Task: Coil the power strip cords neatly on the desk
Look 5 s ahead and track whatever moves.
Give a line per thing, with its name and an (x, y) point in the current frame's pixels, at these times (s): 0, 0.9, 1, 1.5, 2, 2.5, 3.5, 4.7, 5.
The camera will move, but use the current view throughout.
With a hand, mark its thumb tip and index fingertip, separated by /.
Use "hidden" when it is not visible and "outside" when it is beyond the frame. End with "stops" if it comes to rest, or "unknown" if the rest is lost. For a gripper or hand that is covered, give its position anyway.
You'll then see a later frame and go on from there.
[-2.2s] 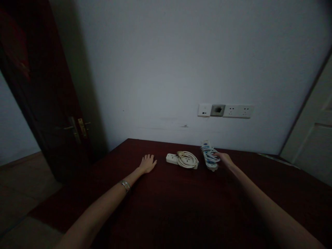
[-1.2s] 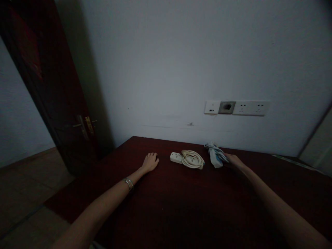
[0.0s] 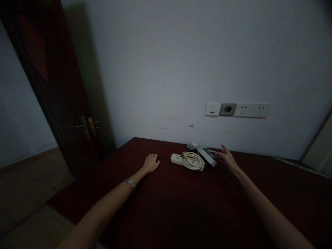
cream power strip with cream cord: (188, 161) (190, 160) (191, 160) (194, 174) stops
left hand: (159, 160)/(158, 158) (177, 164)/(178, 154) (178, 165)/(178, 155) (175, 176)/(181, 165) (181, 164)/(184, 163) (196, 174)/(196, 174) (193, 169)/(196, 166) (193, 167)/(196, 166) (193, 170)/(194, 166)
right hand: (215, 152)/(221, 145) (207, 163)/(204, 160) (207, 163)/(204, 161) (201, 170)/(195, 161) (197, 168)/(196, 166) (200, 167)/(199, 165) (206, 166)/(206, 165) (200, 175)/(197, 166) (199, 175)/(196, 166)

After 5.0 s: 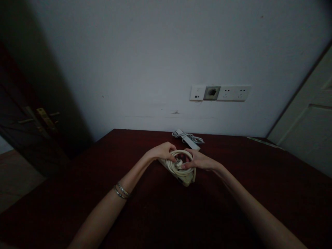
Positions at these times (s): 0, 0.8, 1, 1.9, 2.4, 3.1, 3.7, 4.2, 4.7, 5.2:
left hand: (176, 162)/(177, 158) (176, 160)/(176, 154) (175, 163)/(178, 154) (176, 143)/(175, 151) (167, 158)/(168, 161) (193, 155)/(188, 157) (173, 151)/(167, 157) (155, 182)/(153, 199) (156, 177)/(153, 182) (161, 188)/(155, 191)
right hand: (182, 167)/(179, 157) (188, 152)/(185, 148) (192, 151)/(190, 140) (217, 125)/(221, 116) (262, 115)/(269, 108) (215, 123)/(211, 119) (230, 112)/(233, 109) (250, 125)/(260, 122) (269, 128)/(279, 128) (274, 122)/(278, 119)

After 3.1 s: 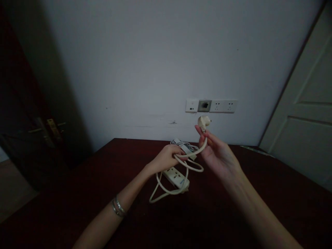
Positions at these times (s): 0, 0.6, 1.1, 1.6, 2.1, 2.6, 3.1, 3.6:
left hand: (188, 160)/(183, 162) (169, 156)/(164, 162) (154, 182)/(153, 198) (155, 182)/(152, 188) (159, 193)/(154, 197) (145, 189)/(138, 193) (167, 151)/(164, 159) (177, 143)/(173, 147)
right hand: (203, 132)/(200, 128) (218, 122)/(220, 120) (237, 134)/(243, 131) (252, 136)/(259, 136) (255, 131)/(257, 128) (260, 132)/(263, 132) (209, 126)/(209, 126) (178, 140)/(180, 149)

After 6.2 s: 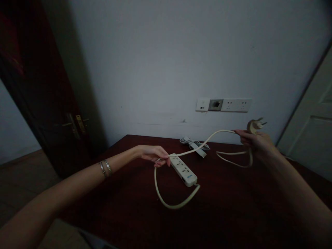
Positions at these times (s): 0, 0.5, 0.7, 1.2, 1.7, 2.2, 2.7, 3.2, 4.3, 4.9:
left hand: (169, 159)/(169, 166) (164, 128)/(164, 131) (164, 122)/(165, 124) (171, 114)/(175, 114) (171, 112)/(175, 114) (167, 108)/(171, 110) (170, 104)/(175, 104) (180, 108)/(183, 108) (165, 134)/(165, 135) (165, 155)/(171, 153)

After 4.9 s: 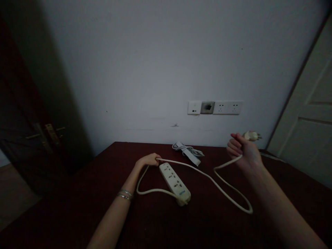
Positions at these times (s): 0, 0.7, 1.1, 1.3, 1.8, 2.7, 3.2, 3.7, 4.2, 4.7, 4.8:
left hand: (156, 166)/(162, 163) (171, 182)/(182, 177) (171, 189)/(181, 182) (171, 190)/(181, 182) (175, 193)/(178, 183) (195, 183)/(191, 180) (216, 183)/(211, 188) (200, 168)/(201, 173) (169, 133)/(172, 135) (172, 135)/(174, 138) (171, 134)/(173, 138)
right hand: (235, 134)/(234, 136) (229, 135)/(228, 137) (226, 136)/(225, 138) (226, 136)/(225, 138) (224, 136)/(224, 138) (221, 135)/(221, 138) (233, 133)/(232, 136) (255, 131)/(255, 131) (206, 140)/(193, 157) (203, 178)/(190, 169) (200, 180)/(190, 174)

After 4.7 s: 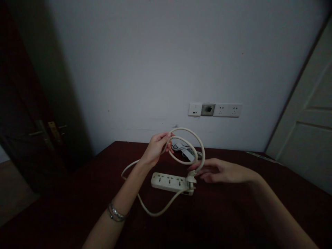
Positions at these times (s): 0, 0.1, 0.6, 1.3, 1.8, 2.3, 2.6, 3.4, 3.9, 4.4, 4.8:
left hand: (173, 135)/(176, 138) (172, 134)/(174, 138) (179, 142)/(176, 145) (179, 141)/(176, 144) (178, 144)/(175, 143) (186, 148)/(187, 152) (179, 145)/(176, 151) (185, 170)/(177, 173) (170, 148)/(168, 156) (171, 143)/(175, 143) (181, 145)/(172, 155)
right hand: (203, 177)/(190, 168) (200, 179)/(190, 173) (201, 153)/(199, 152) (202, 148)/(197, 143) (200, 159)/(195, 157) (213, 153)/(208, 151) (220, 148)/(216, 146) (219, 156)/(215, 153) (215, 163)/(210, 162) (200, 162)/(200, 167) (203, 146)/(200, 151)

